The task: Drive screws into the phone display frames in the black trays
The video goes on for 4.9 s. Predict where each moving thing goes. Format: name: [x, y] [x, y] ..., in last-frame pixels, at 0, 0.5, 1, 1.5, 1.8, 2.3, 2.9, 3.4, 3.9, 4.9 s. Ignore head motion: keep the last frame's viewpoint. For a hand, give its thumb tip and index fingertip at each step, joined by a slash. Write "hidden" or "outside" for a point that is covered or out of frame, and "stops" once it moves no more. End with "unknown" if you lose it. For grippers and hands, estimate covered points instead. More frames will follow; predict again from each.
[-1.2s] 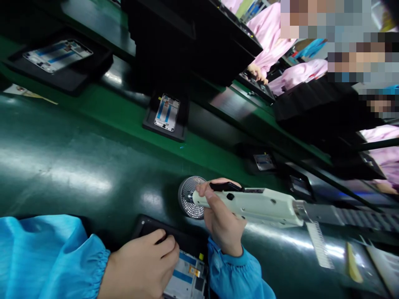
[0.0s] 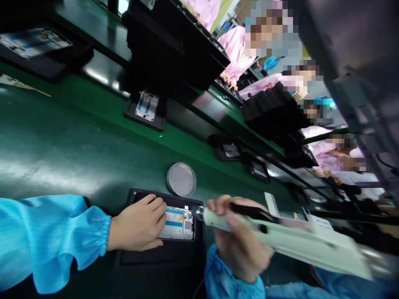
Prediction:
white electric screwdriver: [284, 237] [237, 217] [236, 218] [238, 217] [238, 218] [238, 218] [236, 218] [237, 217] [238, 218] [260, 223]
left hand: [164, 242]/[164, 214] [164, 244]/[164, 216] [166, 244]/[164, 218] [165, 244]/[164, 218] [166, 244]/[165, 218] [166, 244]/[164, 219] [166, 244]/[164, 219] [166, 244]/[167, 219] [165, 245]/[170, 224] [174, 238]/[171, 221]
right hand: [232, 215]/[240, 204] [201, 205]/[206, 196] [200, 205]/[205, 196] [201, 204]/[206, 196] [201, 205]/[205, 196] [200, 205]/[205, 196] [197, 205]/[203, 200] [198, 207]/[205, 193] [265, 235]/[205, 191] [240, 210]/[230, 199]

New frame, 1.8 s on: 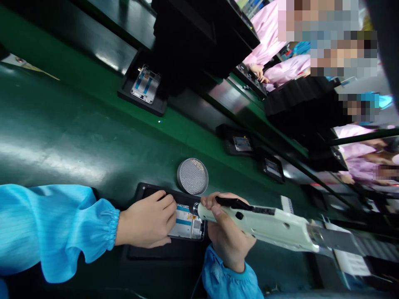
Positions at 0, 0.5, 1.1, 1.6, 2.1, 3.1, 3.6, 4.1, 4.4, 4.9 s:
white electric screwdriver: [262, 225] [262, 225] [260, 225] [261, 224] [261, 226] [293, 236] [360, 244] outside [392, 233] [270, 174]
left hand: [173, 239]/[172, 212] [173, 239]/[172, 214] [173, 239]/[172, 214] [173, 239]/[175, 214] [172, 240]/[178, 219] [182, 234]/[179, 217] [203, 197]/[196, 199] [208, 183]/[199, 180] [183, 211]/[179, 208] [168, 226]/[167, 220]
right hand: [215, 205]/[221, 196] [215, 205]/[222, 196] [211, 205]/[219, 201] [212, 207]/[222, 193] [296, 249]/[222, 190] [266, 217]/[254, 203] unknown

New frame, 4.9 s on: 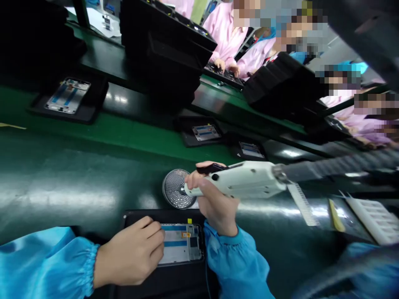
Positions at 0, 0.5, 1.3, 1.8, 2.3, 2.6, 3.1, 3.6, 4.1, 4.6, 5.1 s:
white electric screwdriver: [238, 181] [214, 180] [295, 221] [251, 253] [240, 243] [240, 242] [239, 242] [241, 244] [237, 246] [269, 231] outside
phone display frame: [170, 244] [170, 244] [170, 244] [170, 244] [170, 244] [170, 244] [170, 244] [170, 244] [170, 244] [171, 244] [192, 277]
left hand: [161, 254]/[160, 247] [165, 258]/[161, 250] [161, 256]/[161, 249] [162, 253]/[161, 248] [161, 254]/[161, 247] [161, 255]/[162, 246] [161, 254]/[162, 247] [160, 254]/[161, 246] [165, 254]/[167, 241] [167, 264]/[172, 234] [182, 284]/[194, 268]
right hand: [199, 177]/[202, 166] [181, 177]/[184, 170] [283, 209]/[273, 188] [210, 233]/[206, 215] [202, 226]/[201, 212] [203, 225]/[201, 212] [203, 227]/[201, 212] [202, 226]/[202, 212] [199, 227]/[198, 218] [228, 217]/[225, 201] [393, 230]/[387, 240]

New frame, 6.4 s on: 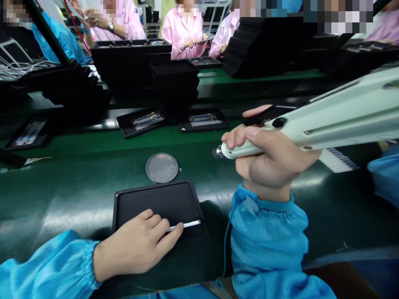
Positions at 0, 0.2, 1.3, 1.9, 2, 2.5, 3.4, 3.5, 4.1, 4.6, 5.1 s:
white electric screwdriver: [312, 125] [314, 123] hidden hidden hidden [233, 130] [239, 125] [243, 122] [241, 125] [207, 133] [174, 140]
black tray: [160, 214] [160, 214] [120, 192] [77, 123] [66, 129] stops
phone display frame: [168, 228] [169, 230] [120, 189] [81, 118] [73, 126] stops
black tray: [143, 122] [143, 122] [143, 122] [143, 122] [143, 122] [129, 119] [126, 122] [124, 121] [118, 114] [157, 233] [165, 230]
phone display frame: [148, 120] [148, 120] [148, 120] [148, 120] [148, 120] [129, 118] [128, 119] [126, 118] [120, 111] [162, 227] [158, 224]
left hand: [165, 237]/[181, 223] [168, 238]/[185, 225] [91, 168]/[96, 168] [98, 133]/[94, 128] [114, 139]/[111, 133] [119, 137]/[117, 133] [120, 136]/[119, 131] [118, 134]/[117, 129] [117, 123]/[114, 117] [131, 245]/[145, 225] [156, 252]/[162, 216]

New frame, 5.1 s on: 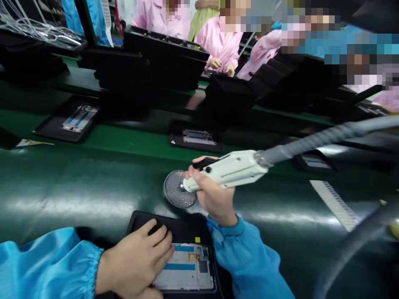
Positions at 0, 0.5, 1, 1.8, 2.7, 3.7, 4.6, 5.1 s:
white electric screwdriver: [226, 171] [201, 170] [201, 172] [200, 173] [256, 260] [234, 247] [377, 216] outside
phone display frame: [180, 267] [171, 253] [171, 253] [171, 253] [171, 253] [171, 253] [185, 268] [198, 286]
left hand: outside/[176, 248] [168, 283]/[174, 249] [169, 281]/[175, 248] [169, 282]/[175, 249] [168, 273]/[175, 240] [169, 274]/[175, 242] [167, 275]/[184, 259] outside/[195, 285]
right hand: [195, 171]/[200, 163] [176, 173]/[178, 166] [174, 172]/[177, 167] [175, 173]/[177, 166] [218, 239]/[217, 220] [201, 233]/[197, 222] [325, 193]/[326, 177] [383, 210]/outside

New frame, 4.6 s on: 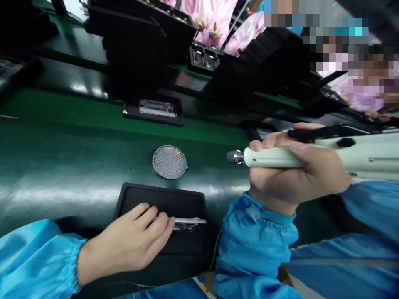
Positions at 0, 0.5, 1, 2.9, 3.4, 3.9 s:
white electric screwdriver: [324, 156] [388, 164] [391, 164] hidden hidden [282, 141]
black tray: [161, 223] [161, 223] [161, 223] [157, 213] [117, 148] [82, 90]
phone display frame: [173, 223] [181, 233] [178, 233] [162, 216] [120, 146] [89, 94]
left hand: [157, 232]/[172, 218] [173, 244]/[182, 235] [168, 241]/[183, 232] [128, 222]/[142, 216] unknown
right hand: [290, 145]/[294, 131] [329, 152]/[346, 144] [333, 150]/[347, 149] unknown

